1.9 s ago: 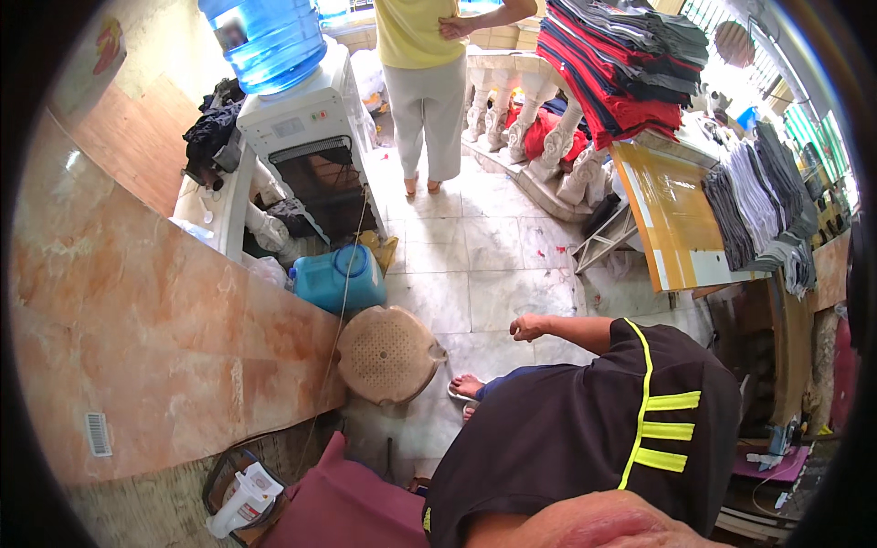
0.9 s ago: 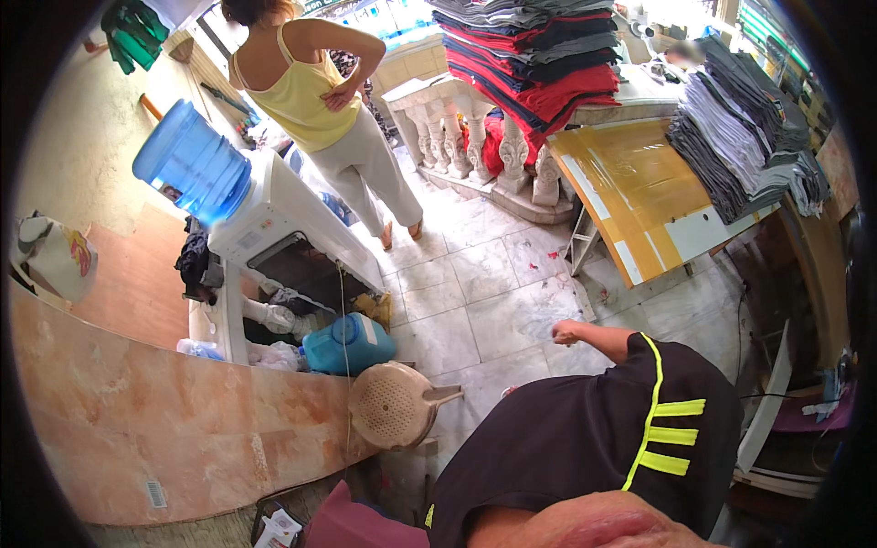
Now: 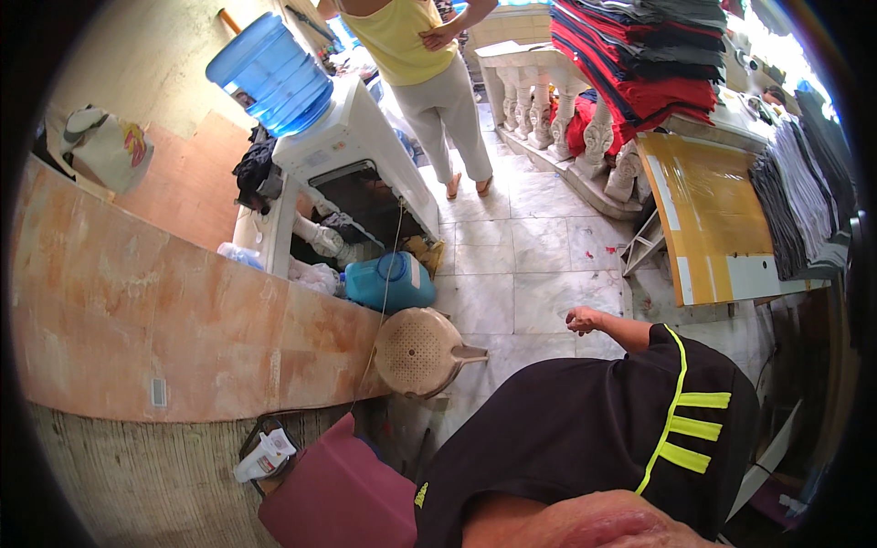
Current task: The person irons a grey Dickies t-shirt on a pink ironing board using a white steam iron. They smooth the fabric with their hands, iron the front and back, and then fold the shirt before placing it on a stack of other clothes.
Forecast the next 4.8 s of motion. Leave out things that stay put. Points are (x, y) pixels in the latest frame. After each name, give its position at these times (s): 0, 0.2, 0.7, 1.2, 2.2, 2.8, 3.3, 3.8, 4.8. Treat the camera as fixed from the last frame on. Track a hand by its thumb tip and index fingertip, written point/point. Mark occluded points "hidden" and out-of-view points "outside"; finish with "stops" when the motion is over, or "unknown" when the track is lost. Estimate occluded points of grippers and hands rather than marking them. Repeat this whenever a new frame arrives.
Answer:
left hand: (358, 547)/outside outside outside outside (421, 474)/(401, 494) (576, 532)/(577, 530) outside outside unknown
right hand: (569, 328)/(567, 324) (574, 335)/(572, 332) (543, 338)/(541, 333) (526, 331)/(523, 327) (363, 536)/(350, 547) outside outside outside outside

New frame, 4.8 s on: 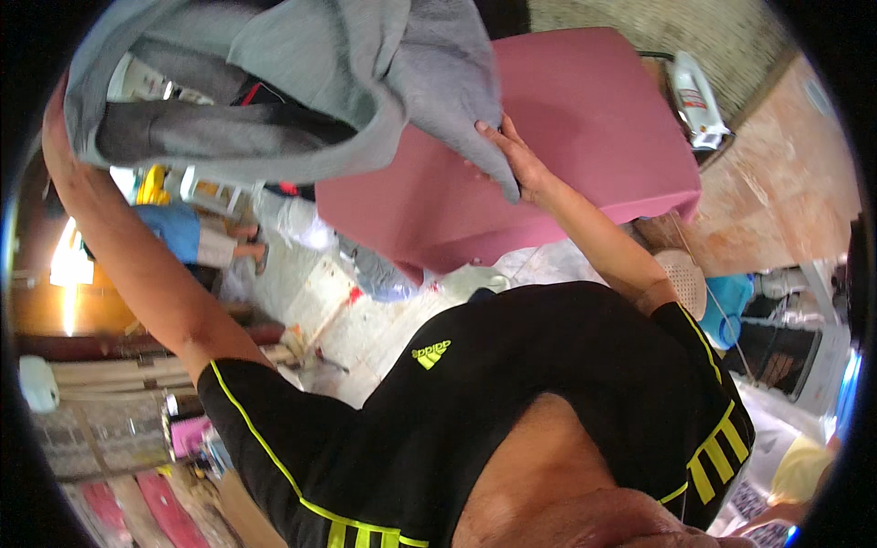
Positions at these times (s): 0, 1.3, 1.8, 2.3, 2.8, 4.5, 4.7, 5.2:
grey Dickies t-shirt: (322, 75) (479, 103) (460, 112) (443, 129) (440, 137) (286, 389) (350, 422) (348, 484)
right hand: (479, 132)/(484, 113) (597, 124)/(592, 102) (571, 103)/(568, 91) (550, 145)/(543, 131) (546, 96)/(542, 98) (248, 118)/(226, 119) (263, 244)/(251, 252) (235, 360)/(234, 358)

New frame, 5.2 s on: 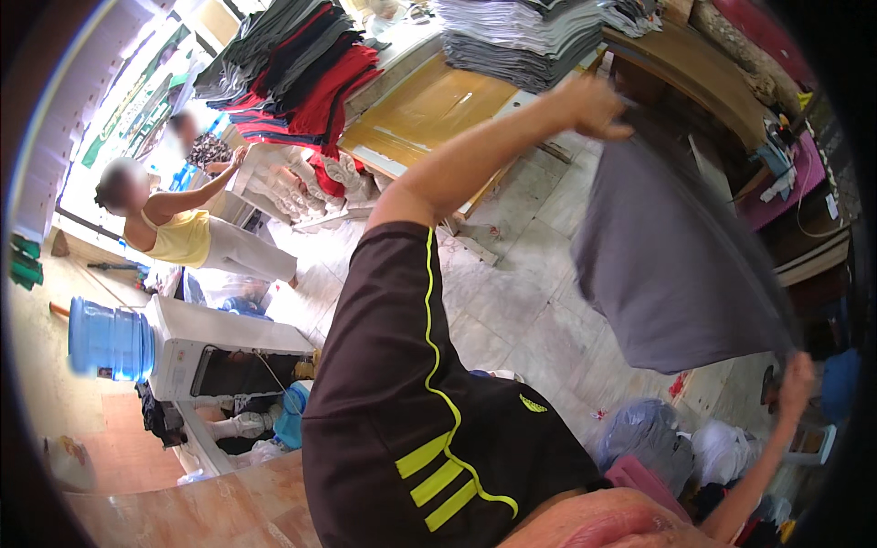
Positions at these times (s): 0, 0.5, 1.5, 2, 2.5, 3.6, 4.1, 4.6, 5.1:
grey Dickies t-shirt: (678, 260) (589, 357) (745, 420) outside (548, 547) outside outside outside outside
left hand: (620, 127)/(609, 116) (499, 303)/(496, 294) (815, 299)/(822, 294) outside outside outside outside outside outside/(698, 542)
right hand: (790, 364)/(790, 364) (637, 458)/(641, 463) unknown

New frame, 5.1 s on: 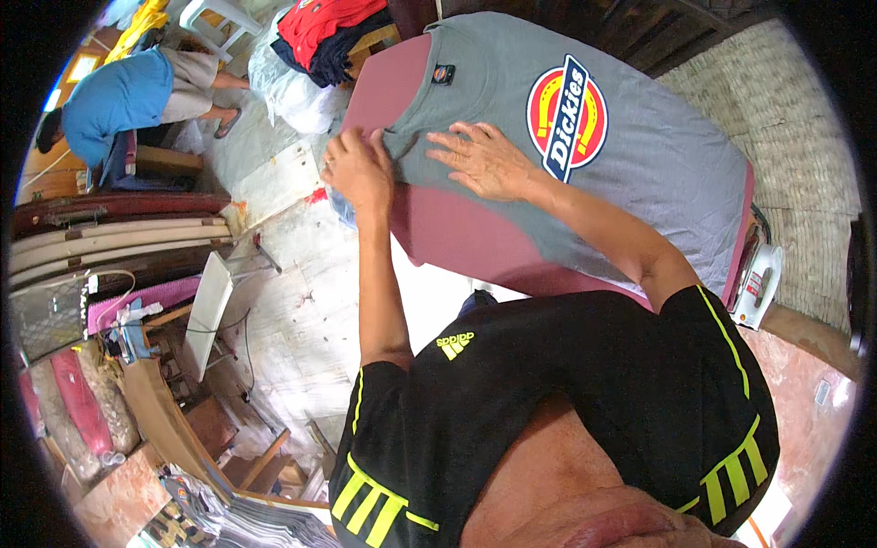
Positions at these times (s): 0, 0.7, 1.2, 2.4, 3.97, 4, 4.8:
grey Dickies t-shirt: (582, 158) (569, 175) (566, 171) (576, 155) stops
left hand: (382, 135)/(366, 132) (438, 26)/(417, 17) (585, 157)/(589, 114) (631, 262)/(629, 217) (715, 180)/(727, 160) (718, 180)/(729, 158) (719, 168)/(726, 142)
right hand: (454, 176)/(431, 151) (531, 137)/(533, 103) (667, 194)/(692, 179) (662, 245)/(680, 218) (688, 221)/(713, 214) (686, 229)/(711, 222) (669, 261)/(698, 245)

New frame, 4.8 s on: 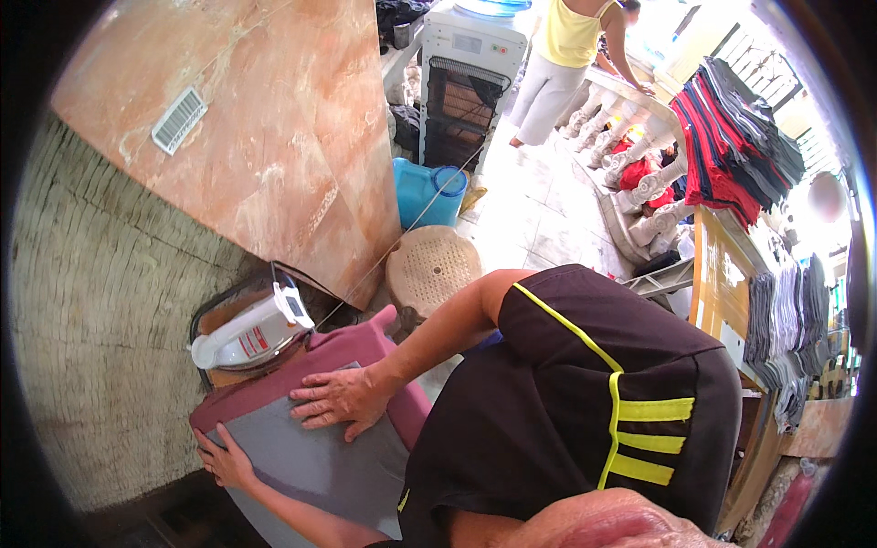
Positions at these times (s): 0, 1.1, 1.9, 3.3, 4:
white steam iron: (252, 333) (252, 333) (256, 402) (274, 503) (316, 476)
left hand: (218, 425)/(193, 430) (265, 417)/(229, 434) (412, 377)/(386, 363) (431, 505)/(418, 547) (428, 524)/outside
right hand: (350, 440)/(302, 424) (323, 361)/(303, 368) (234, 395)/(223, 386) (248, 539)/(232, 524) (312, 481)/(287, 468)

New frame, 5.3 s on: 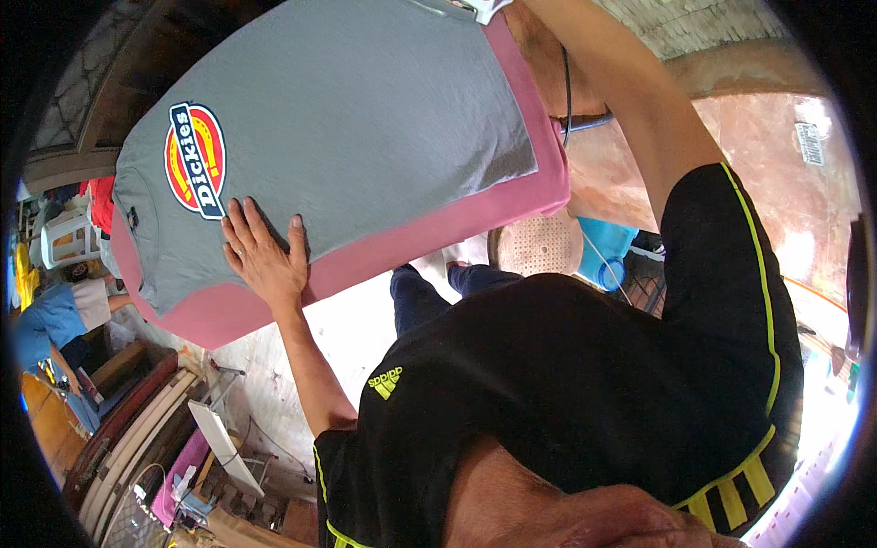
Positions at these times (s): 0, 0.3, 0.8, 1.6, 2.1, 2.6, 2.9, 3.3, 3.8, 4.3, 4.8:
white steam iron: (473, 7) (472, 63) (416, 147) (435, 159) (304, 175) (303, 115) (271, 62) (288, 51) (284, 205) (311, 201) (316, 205)
left hand: (298, 218)/(247, 200) (297, 216)/(245, 197) (288, 217)/(242, 198) (262, 229)/(227, 213) (250, 237)/(225, 220) (254, 237)/(228, 220) (257, 237)/(230, 219) (254, 235)/(228, 218) (240, 277)/(211, 269) (237, 212)/(211, 197) (229, 194)/(203, 179)
right hand: outside (445, 16)/(469, 11) (419, 142)/(431, 112) (447, 155)/(454, 125) (290, 181)/(304, 140) (282, 106)/(313, 78) (233, 44)/(263, 23) (217, 32)/(255, 22) (279, 231)/(280, 209) (264, 240)/(290, 201) (264, 244)/(289, 199)

